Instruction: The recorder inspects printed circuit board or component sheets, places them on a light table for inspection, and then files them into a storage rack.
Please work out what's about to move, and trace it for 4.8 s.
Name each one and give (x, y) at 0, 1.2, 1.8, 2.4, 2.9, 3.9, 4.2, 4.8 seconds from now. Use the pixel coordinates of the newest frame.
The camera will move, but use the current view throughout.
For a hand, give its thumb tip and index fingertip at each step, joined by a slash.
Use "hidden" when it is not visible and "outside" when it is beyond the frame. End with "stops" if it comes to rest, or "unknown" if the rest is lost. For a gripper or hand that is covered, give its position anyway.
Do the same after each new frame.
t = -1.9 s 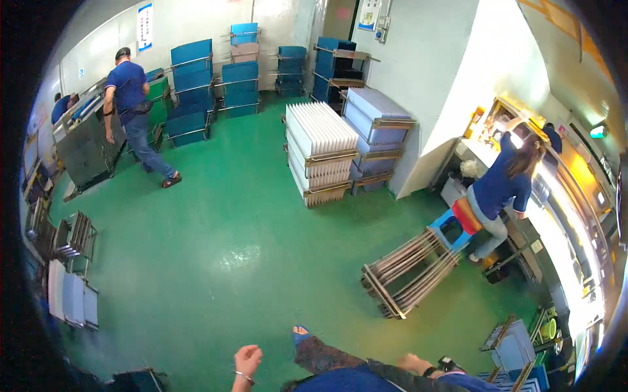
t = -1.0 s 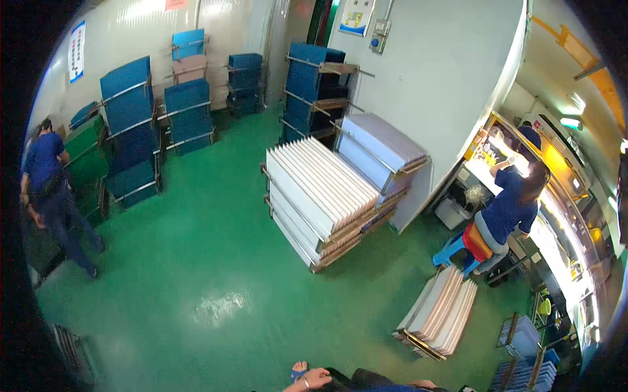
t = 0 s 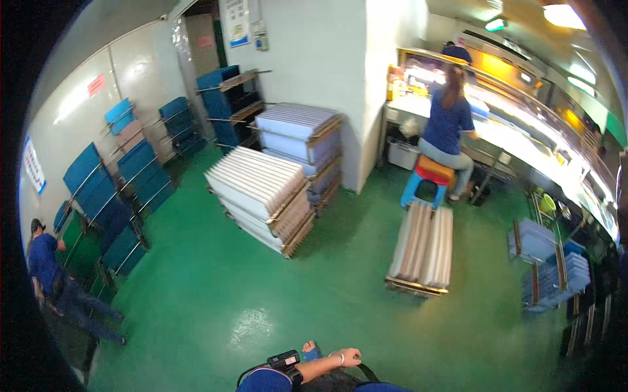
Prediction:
left hand: (361, 363)/(360, 357) (501, 374)/(499, 370) (545, 387)/(545, 383) (567, 358)/(566, 357) (575, 357)/(573, 356) (586, 315)/(583, 313) (592, 307)/(588, 306) (594, 295)/(591, 293)
right hand: outside outside outside (564, 367)/(564, 365) outside (581, 326)/(579, 325) (583, 316)/(581, 315) (587, 295)/(584, 295)

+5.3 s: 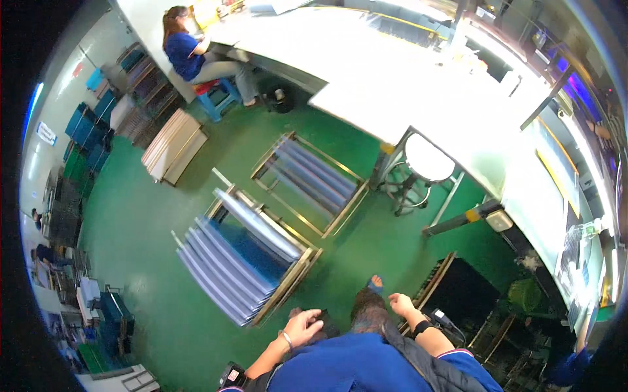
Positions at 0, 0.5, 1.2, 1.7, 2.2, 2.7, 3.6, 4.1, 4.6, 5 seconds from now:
left hand: (320, 328)/(317, 316) (379, 271)/(373, 260) (349, 300)/(340, 288) (261, 339)/(259, 324) (193, 356)/(192, 353) (153, 332)/(153, 326) (91, 215)/(93, 213) (90, 184)/(91, 184) (98, 142)/(100, 141) (106, 137)/(108, 138)
right hand: (392, 304)/(389, 301) (439, 291)/(437, 289) (427, 269)/(426, 266) (259, 260)/(255, 258) (189, 343)/(186, 339) (155, 320)/(155, 318) (115, 191)/(118, 189) (102, 146)/(104, 145) (113, 105)/(114, 104) (126, 79)/(127, 78)

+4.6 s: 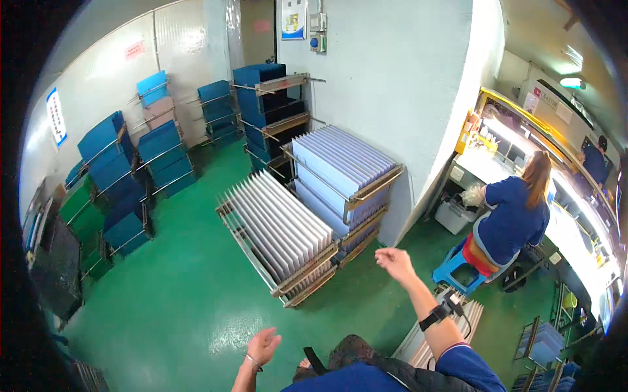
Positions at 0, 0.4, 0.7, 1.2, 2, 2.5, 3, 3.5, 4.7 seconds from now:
left hand: (279, 339)/(274, 331) (279, 311)/(274, 308) (288, 290)/(282, 290) (290, 268)/(286, 266) (288, 264)/(283, 266) (289, 263)/(284, 262) (333, 289)/(332, 286) (334, 300)/(334, 299) (337, 300)/(340, 303)
right hand: (380, 257)/(378, 253) (342, 166)/(343, 164) (333, 165)/(335, 163) (335, 163)/(336, 162) (332, 157)/(333, 155) (333, 163)/(336, 163) (331, 159)/(336, 160) stops

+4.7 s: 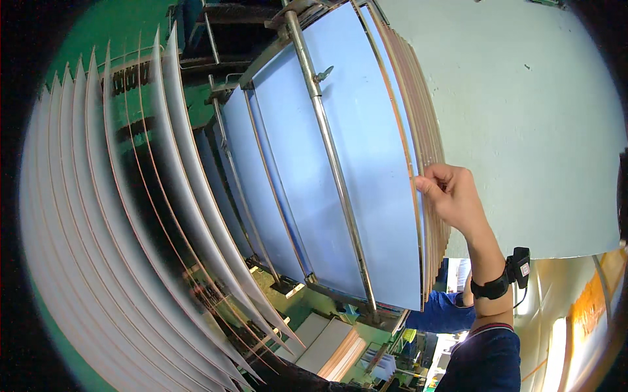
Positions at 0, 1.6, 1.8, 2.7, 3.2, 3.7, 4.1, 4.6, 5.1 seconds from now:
right hand: (418, 181)/(431, 192) (420, 179)/(434, 190) (418, 180)/(432, 191) outside outside outside outside outside outside

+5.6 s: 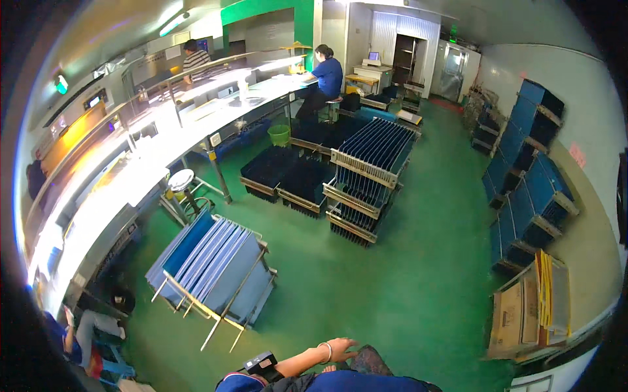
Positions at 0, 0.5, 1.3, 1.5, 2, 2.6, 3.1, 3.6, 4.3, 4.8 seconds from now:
light blue circuit board panel: (145, 178) (145, 178) (145, 178) (145, 178) (145, 178) (145, 178) (145, 178) (165, 168) (166, 174) (165, 166)
transparent circuit pattern film: (145, 178) (145, 178) (145, 178) (145, 178) (145, 178) (145, 178) (145, 178) (165, 168) (166, 174) (165, 164)
left hand: (355, 355)/(356, 344) (301, 251)/(296, 245) (244, 236)/(236, 242) (227, 210)/(223, 216) (209, 182)/(206, 183) (148, 201)/(147, 206) (145, 218)/(145, 222) (160, 190)/(161, 194) (178, 173)/(182, 176) (184, 162)/(191, 160)
right hand: (417, 391)/outside (384, 259)/(385, 260) (304, 205)/(302, 207) (285, 192)/(284, 195) (279, 172)/(278, 174) (249, 158)/(249, 159) (203, 146)/(201, 148) (195, 152)/(192, 155) (197, 162)/(195, 164) (193, 153)/(190, 152)

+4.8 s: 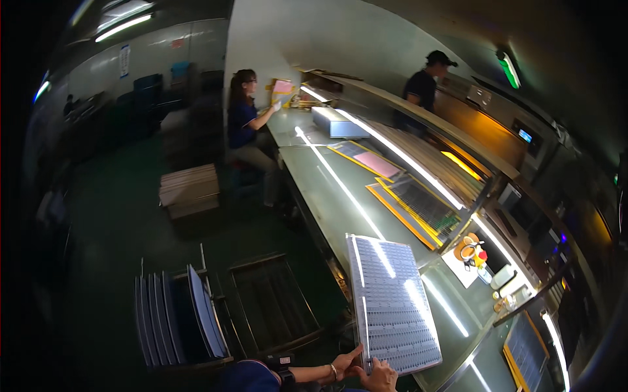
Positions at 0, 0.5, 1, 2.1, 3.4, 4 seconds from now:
light blue circuit board panel: (391, 301) (391, 304) (391, 317) (385, 315) (382, 316) (375, 316)
transparent circuit pattern film: (395, 302) (399, 301) (466, 283) (454, 317) (454, 365) (451, 373)
left hand: (360, 345)/(365, 358) (360, 338)/(362, 341) (363, 348)/(361, 349) (360, 350)/(359, 350) (352, 376)/(348, 377) (348, 377)/(346, 377)
right hand: (362, 370)/(373, 362) (391, 360)/(391, 358) (515, 293)/(512, 287) outside outside outside

